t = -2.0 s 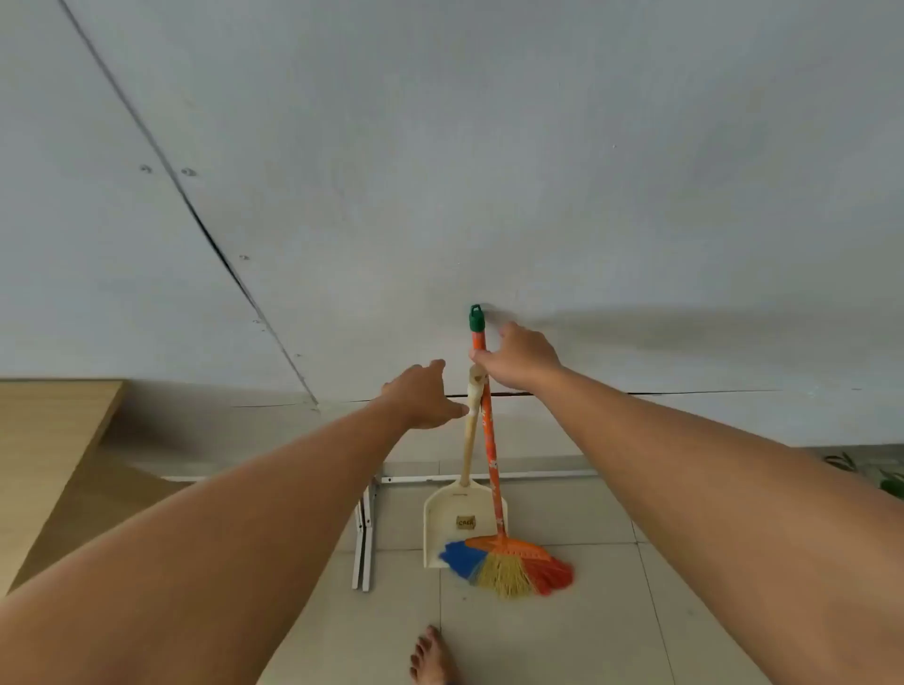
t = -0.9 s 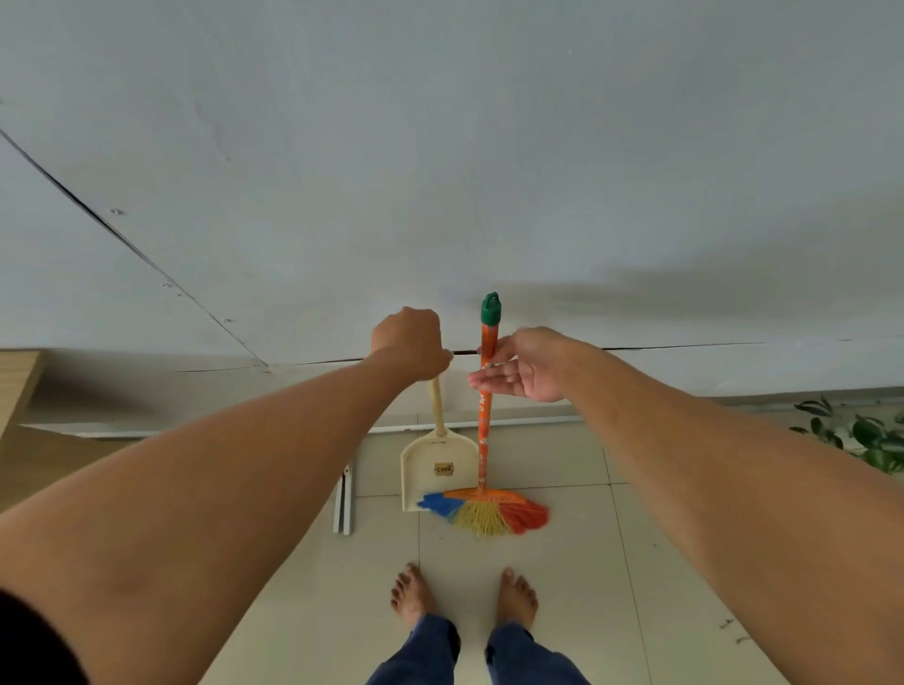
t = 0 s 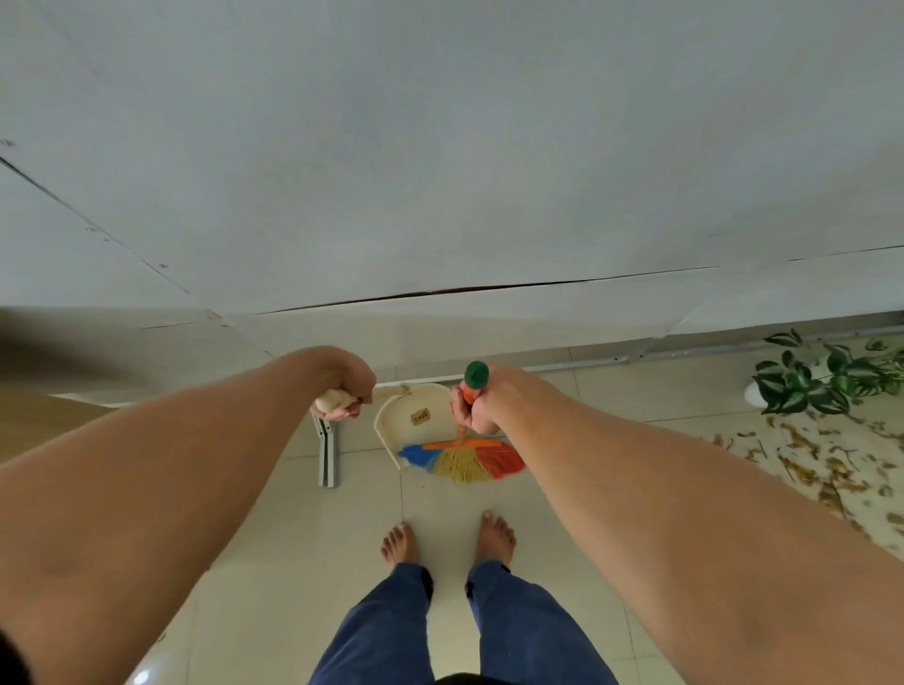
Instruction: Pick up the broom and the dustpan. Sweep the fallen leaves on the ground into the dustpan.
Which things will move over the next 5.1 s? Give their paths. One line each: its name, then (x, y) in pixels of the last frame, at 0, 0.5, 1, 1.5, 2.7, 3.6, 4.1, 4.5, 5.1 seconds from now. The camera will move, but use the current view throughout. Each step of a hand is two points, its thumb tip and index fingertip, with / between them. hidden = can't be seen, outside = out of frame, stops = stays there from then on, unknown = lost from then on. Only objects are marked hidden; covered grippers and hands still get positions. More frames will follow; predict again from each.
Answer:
orange broom with multicolored bristles: (462, 439) (458, 512) (496, 668) outside outside outside outside outside outside
cream long-handled dustpan: (414, 415) (400, 434) (420, 506) (552, 582) (665, 596) (723, 621) (746, 611) (766, 638) (773, 655)
dry fallen leaves: (826, 473) (826, 473) (826, 473) (826, 473) (826, 473) (826, 473) (826, 473) outside outside
left hand: (358, 405)/(350, 414) (331, 471)/(335, 474) (354, 625)/(348, 628) outside outside outside outside outside outside
right hand: (456, 390)/(454, 396) (464, 483)/(467, 488) outside outside outside outside outside outside outside

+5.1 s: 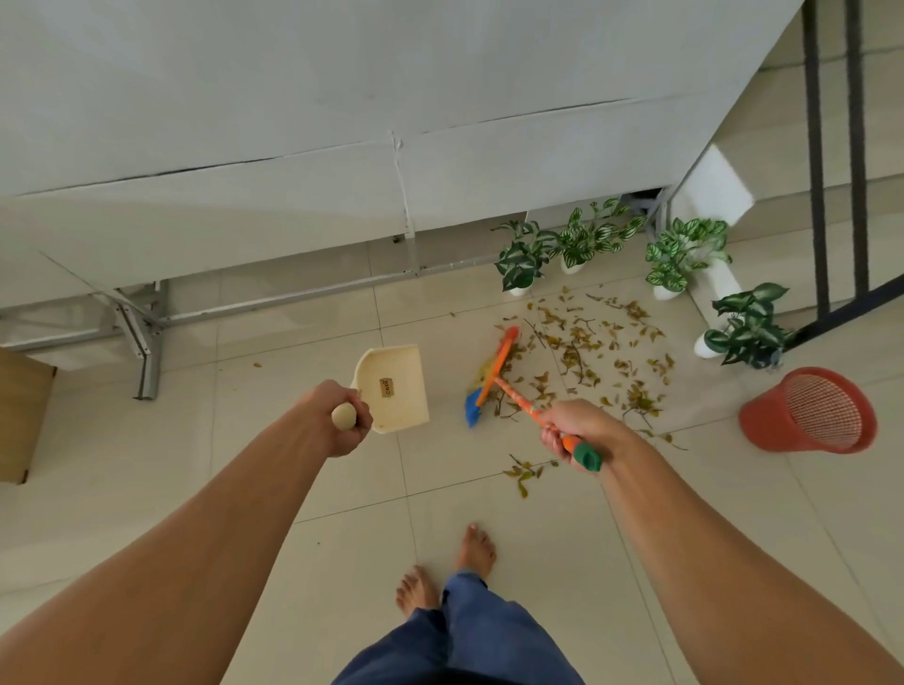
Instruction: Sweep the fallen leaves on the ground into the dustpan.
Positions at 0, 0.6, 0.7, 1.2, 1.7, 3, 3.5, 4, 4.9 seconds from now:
orange broom with multicolored bristles: (517, 398) (517, 423) (501, 401) (530, 351) (522, 308) (591, 321) (646, 313) (668, 296) (674, 291)
cream long-handled dustpan: (387, 387) (380, 404) (383, 397) (400, 355) (445, 334) (478, 294) (532, 303) (534, 313) (570, 296)
dry fallen leaves: (586, 364) (587, 384) (587, 384) (606, 335) (631, 311) (619, 318) (661, 326) (677, 326) (674, 327)
left hand: (360, 403)/(363, 401) (355, 414)/(356, 410) (355, 408)/(356, 405) (382, 375)/(383, 374) (422, 343)/(422, 338) (459, 295)/(461, 288) (513, 290)/(508, 289) (561, 413)/(537, 424) (544, 291)/(546, 285)
right hand: (541, 424)/(531, 425) (544, 455)/(537, 460) (532, 437)/(526, 440) (550, 361)/(538, 363) (546, 323)/(537, 326) (614, 341)/(600, 343) (680, 333)/(668, 337) (703, 319)/(688, 323) (710, 306)/(696, 310)

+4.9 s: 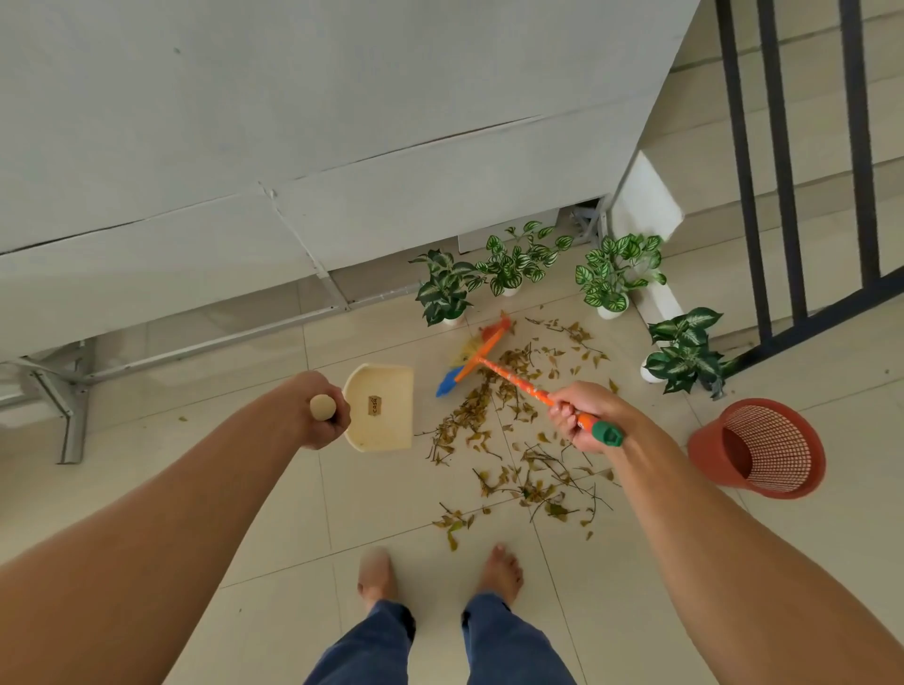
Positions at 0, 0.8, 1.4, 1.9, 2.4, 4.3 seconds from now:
orange broom with multicolored bristles: (513, 380) (522, 380) (547, 366) (565, 375) (557, 371) (540, 391)
cream long-handled dustpan: (376, 405) (389, 402) (395, 395) (402, 389) (418, 390) (396, 387)
dry fallen leaves: (516, 421) (518, 421) (526, 424) (527, 424) (529, 427) (523, 438)
left hand: (342, 403)/(343, 397) (350, 399)/(352, 388) (374, 529)/(364, 534) (371, 516)/(359, 511) (367, 383)/(371, 375) (355, 374)/(360, 374)
right hand: (549, 399)/(540, 400) (557, 410)/(550, 412) (574, 394)/(571, 396) (596, 402)/(590, 401) (581, 388)/(577, 392) (550, 411)/(541, 406)

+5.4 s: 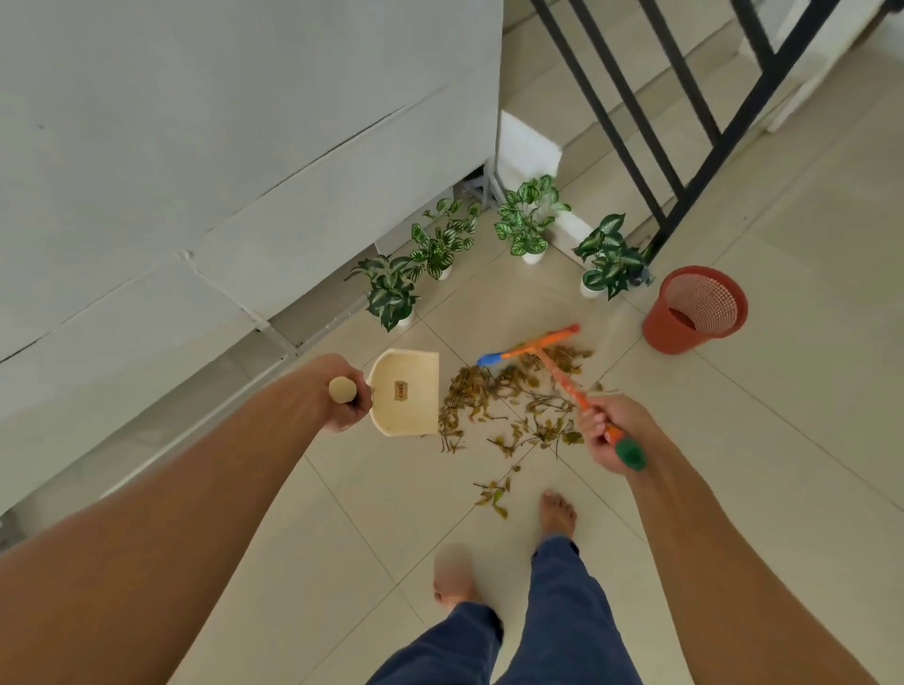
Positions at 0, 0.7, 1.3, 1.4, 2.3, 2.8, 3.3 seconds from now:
orange broom with multicolored bristles: (561, 377) (485, 405) (553, 436) (563, 441) (622, 606) (663, 611) (543, 615)
cream long-handled dustpan: (401, 391) (353, 447) (443, 522) (457, 535) outside outside outside
dry fallen leaves: (520, 398) (525, 388) (525, 388) (528, 384) (537, 412) (546, 411) (518, 384)
left hand: (365, 386)/(364, 382) (422, 552)/(400, 560) (399, 528)/(400, 514) (425, 534)/(423, 530) outside unknown
right hand: (581, 400)/(569, 397) (533, 449)/(523, 453) (617, 462)/(613, 468) (619, 459)/(614, 466) (702, 630)/(689, 631) (731, 637)/(721, 627) (588, 623)/(583, 624)

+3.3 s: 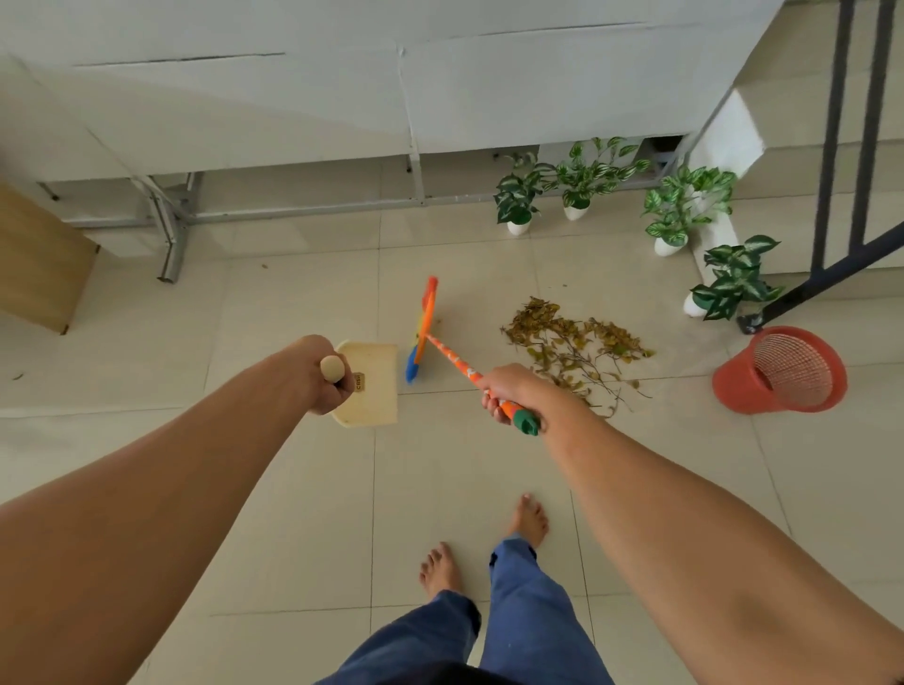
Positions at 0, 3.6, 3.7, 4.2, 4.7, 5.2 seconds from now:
orange broom with multicolored bristles: (456, 362) (612, 351) (593, 359) (613, 312) (569, 244) (662, 266)
cream long-handled dustpan: (362, 383) (488, 263) (488, 264) (479, 247) (461, 269) (488, 279)
dry fallen leaves: (572, 349) (572, 349) (572, 349) (564, 254) (595, 248) (643, 258)
left hand: (336, 373)/(340, 365) (475, 339)/(460, 335) (473, 339)/(460, 331) (456, 283)/(449, 299) (455, 359)/(442, 355) (499, 351)/(481, 353)
right hand: (480, 387)/(476, 391) (596, 391)/(590, 397) (584, 387)/(573, 389) (612, 346)/(600, 348) (588, 285)/(584, 282) (688, 313)/(678, 311)

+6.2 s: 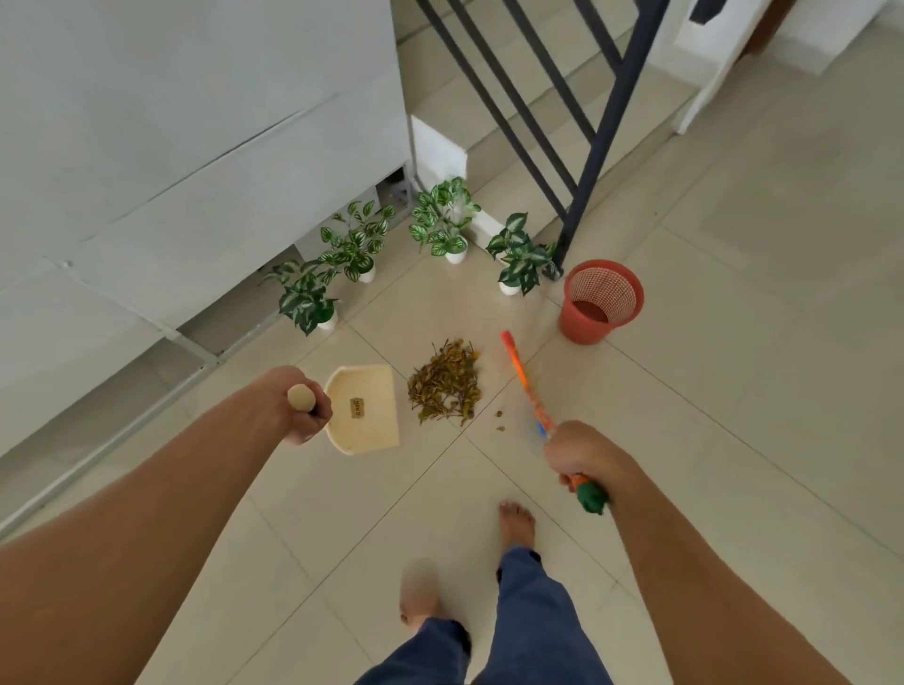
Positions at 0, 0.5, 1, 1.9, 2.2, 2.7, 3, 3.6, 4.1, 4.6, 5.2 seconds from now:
orange broom with multicolored bristles: (540, 412) (497, 402) (481, 374) (513, 329) (519, 311) (506, 361) (500, 356) (484, 363) (500, 380) (466, 415) (438, 442)
cream long-handled dustpan: (357, 408) (304, 468) (343, 434) (369, 427) (366, 428) (365, 430) (366, 431) (365, 433) (362, 437) (331, 440) (324, 446)
dry fallen leaves: (446, 381) (418, 400) (421, 379) (448, 354) (442, 358) (440, 363) (441, 365) (438, 376) (437, 386) (401, 402) (371, 421)
left hand: (321, 397)/(321, 388) (299, 461)/(311, 426) (322, 398)/(317, 400) (380, 535)/(367, 544) (384, 525)/(370, 523) (425, 540)/(411, 532) (426, 544)/(409, 536) (421, 544)/(406, 538) (429, 525)/(423, 515) (318, 471)/(322, 454) (388, 549)/(369, 524)
right hand: (558, 448)/(554, 457) (525, 433)/(523, 445) (515, 401)/(515, 410) (563, 354)/(558, 357) (574, 331)/(567, 334) (560, 384)/(552, 383) (540, 379)/(539, 382) (523, 381)/(519, 381) (548, 408)/(543, 407) (517, 441)/(505, 434) (479, 475)/(474, 472)

